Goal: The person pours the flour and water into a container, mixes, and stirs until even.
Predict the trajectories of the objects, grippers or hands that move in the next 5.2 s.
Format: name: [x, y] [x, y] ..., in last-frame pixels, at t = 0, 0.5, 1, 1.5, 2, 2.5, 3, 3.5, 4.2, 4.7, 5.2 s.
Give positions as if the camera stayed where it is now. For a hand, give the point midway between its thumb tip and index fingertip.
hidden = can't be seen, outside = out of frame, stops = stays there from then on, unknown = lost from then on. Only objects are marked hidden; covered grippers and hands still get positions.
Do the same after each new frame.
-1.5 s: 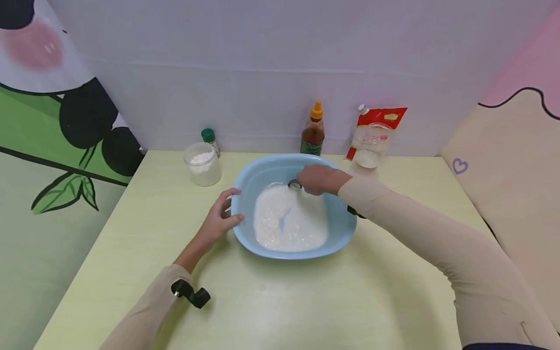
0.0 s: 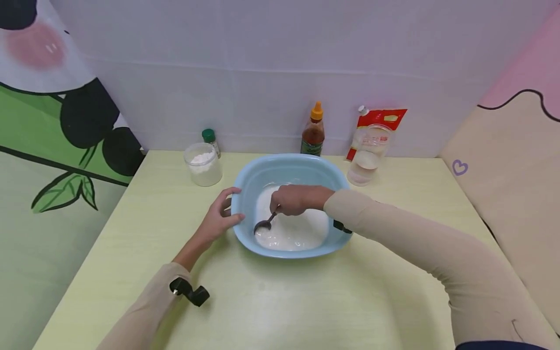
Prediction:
metal spoon: [267, 223] [277, 198] [271, 225] [281, 216] [291, 193] [272, 230] [274, 189] [264, 224] [275, 227] [282, 227] [265, 206]
right hand: [269, 214] [280, 197] [275, 215] [283, 209] [291, 195] [275, 219] [274, 190] [266, 217] [276, 217] [280, 215] [266, 204]

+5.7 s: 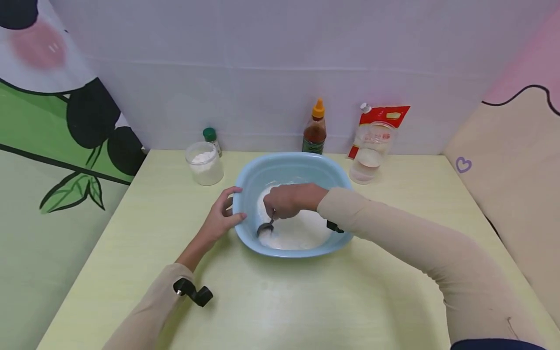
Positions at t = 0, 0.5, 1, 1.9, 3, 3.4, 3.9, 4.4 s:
metal spoon: [269, 226] [275, 209] [275, 208] [264, 188] [288, 204] [279, 214] [290, 235] [276, 206]
right hand: [268, 216] [276, 204] [275, 207] [262, 189] [286, 197] [281, 208] [291, 221] [277, 206]

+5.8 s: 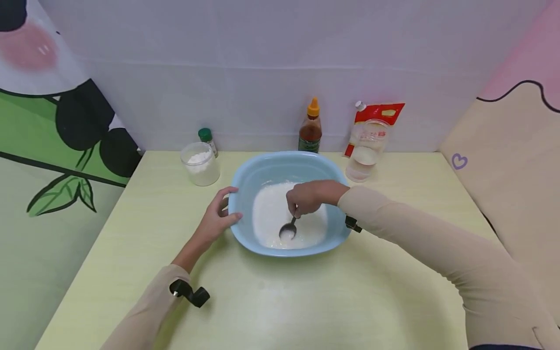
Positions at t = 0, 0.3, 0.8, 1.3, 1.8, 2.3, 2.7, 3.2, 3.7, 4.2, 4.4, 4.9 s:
metal spoon: [291, 227] [308, 208] [291, 216] [279, 232] [277, 205] [273, 233] [269, 198] [267, 226] [275, 223] [275, 203] [277, 226] [264, 194]
right hand: [291, 215] [303, 202] [292, 210] [281, 222] [275, 201] [272, 222] [267, 197] [265, 215] [274, 214] [273, 200] [275, 215] [263, 193]

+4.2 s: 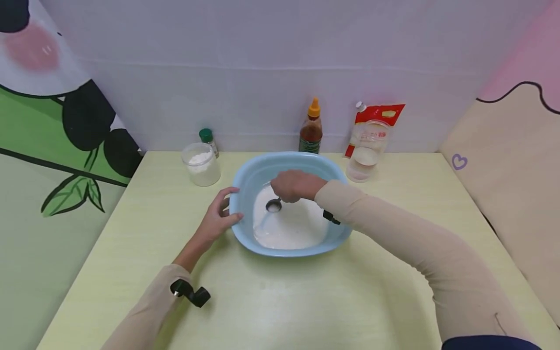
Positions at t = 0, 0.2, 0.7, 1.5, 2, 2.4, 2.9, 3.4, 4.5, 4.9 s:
metal spoon: [276, 203] [278, 226] [265, 194] [267, 223] [276, 183] [272, 205] [279, 184] [271, 224] [303, 210] [286, 218]
right hand: [274, 200] [276, 215] [264, 193] [269, 212] [273, 179] [272, 199] [276, 182] [274, 213] [298, 203] [289, 210]

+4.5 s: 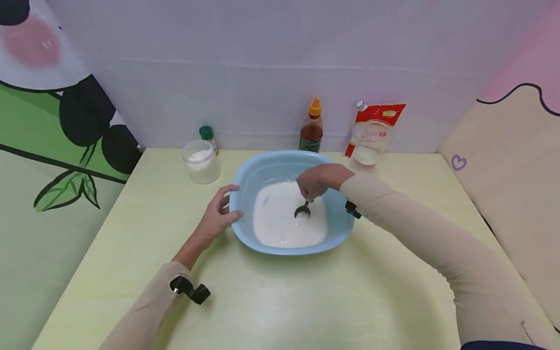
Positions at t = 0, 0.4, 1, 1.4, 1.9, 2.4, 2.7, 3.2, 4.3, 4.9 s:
metal spoon: [304, 208] [286, 216] [277, 231] [309, 198] [299, 233] [275, 212] [262, 197] [268, 184] [312, 219] [268, 191]
right hand: [298, 202] [289, 208] [276, 219] [306, 192] [299, 222] [275, 206] [263, 193] [268, 179] [306, 207] [271, 188]

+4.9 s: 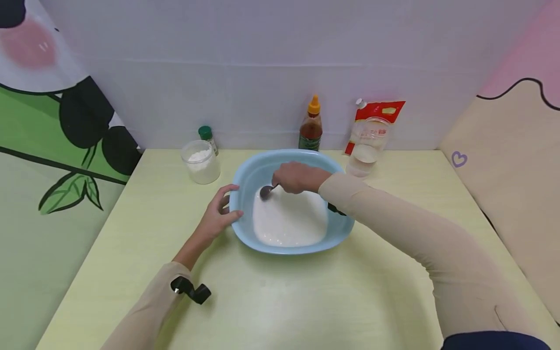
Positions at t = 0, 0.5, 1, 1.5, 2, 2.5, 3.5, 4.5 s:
metal spoon: [268, 191] [277, 203] [287, 216] [298, 230] [289, 182] [264, 210] [283, 226] [296, 206]
right hand: [271, 188] [286, 185] [300, 190] [293, 216] [288, 186] [267, 205] [282, 215] [285, 200]

